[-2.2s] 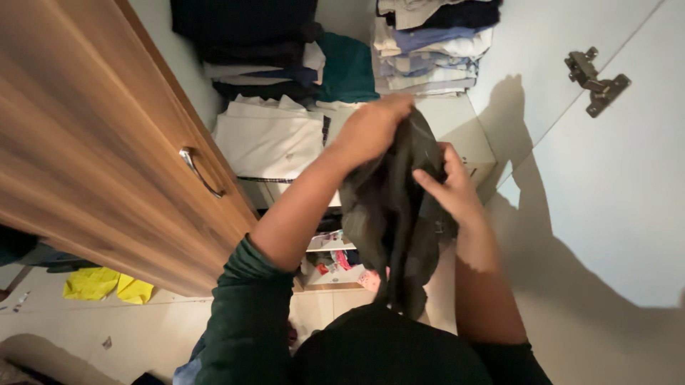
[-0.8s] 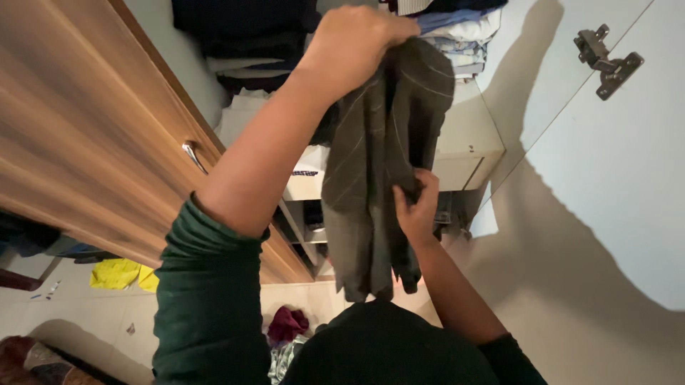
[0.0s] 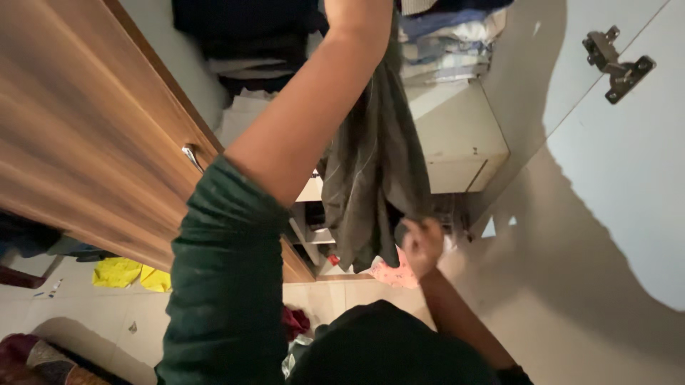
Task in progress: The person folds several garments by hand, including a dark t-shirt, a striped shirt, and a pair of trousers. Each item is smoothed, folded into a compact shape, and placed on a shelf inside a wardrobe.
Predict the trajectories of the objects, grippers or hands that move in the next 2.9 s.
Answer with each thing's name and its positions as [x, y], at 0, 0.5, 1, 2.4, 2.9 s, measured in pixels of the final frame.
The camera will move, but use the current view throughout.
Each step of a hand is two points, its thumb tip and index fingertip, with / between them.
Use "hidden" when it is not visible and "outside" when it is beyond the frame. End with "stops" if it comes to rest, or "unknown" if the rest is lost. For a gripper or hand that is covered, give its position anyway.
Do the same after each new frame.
dark olive pinstriped shirt: [375, 160] [367, 151] [351, 127] [409, 165] [406, 179]
right hand: [412, 230]/[407, 219] [357, 204]/[372, 194] [352, 179]/[361, 179] [438, 103]/[422, 97] [450, 104]/[433, 91]

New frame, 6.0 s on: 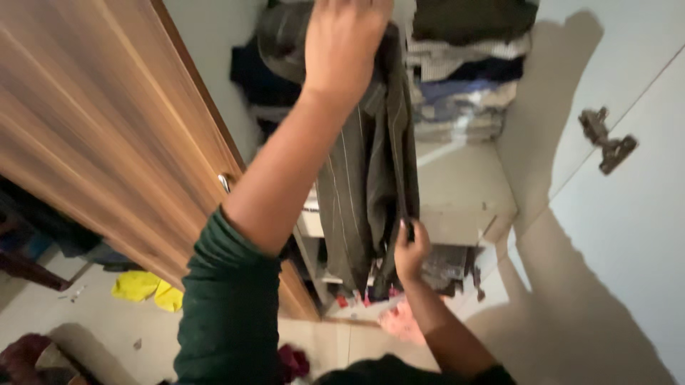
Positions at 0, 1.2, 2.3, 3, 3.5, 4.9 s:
dark olive pinstriped shirt: [369, 160] [415, 176] [390, 185] [380, 165] [373, 185] [397, 147]
left hand: [360, 19]/[374, 0] [380, 110]/[379, 92] [399, 163]/[402, 155] [374, 236]/[350, 210] [392, 238]/[383, 216] [395, 194]/[399, 166]
right hand: [403, 223]/[409, 220] [493, 217]/[496, 218] [420, 142]/[426, 139] [357, 198]/[356, 195] [404, 187]/[415, 170] [394, 81]/[399, 70]

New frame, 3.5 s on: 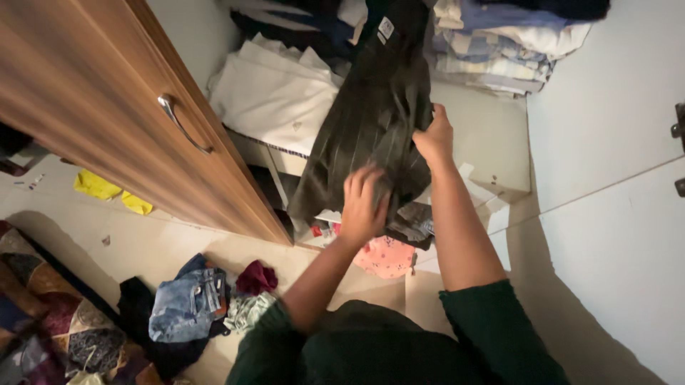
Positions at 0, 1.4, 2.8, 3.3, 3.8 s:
dark olive pinstriped shirt: [375, 123] [415, 75] [394, 122] [436, 81] [415, 65]
left hand: [384, 196]/[379, 172] [399, 139]/[412, 103] [422, 36]/[459, 25] unknown
right hand: [411, 127]/[429, 107] outside [426, 153]/[474, 86] [463, 160]/[477, 133] [405, 189]/[424, 182]

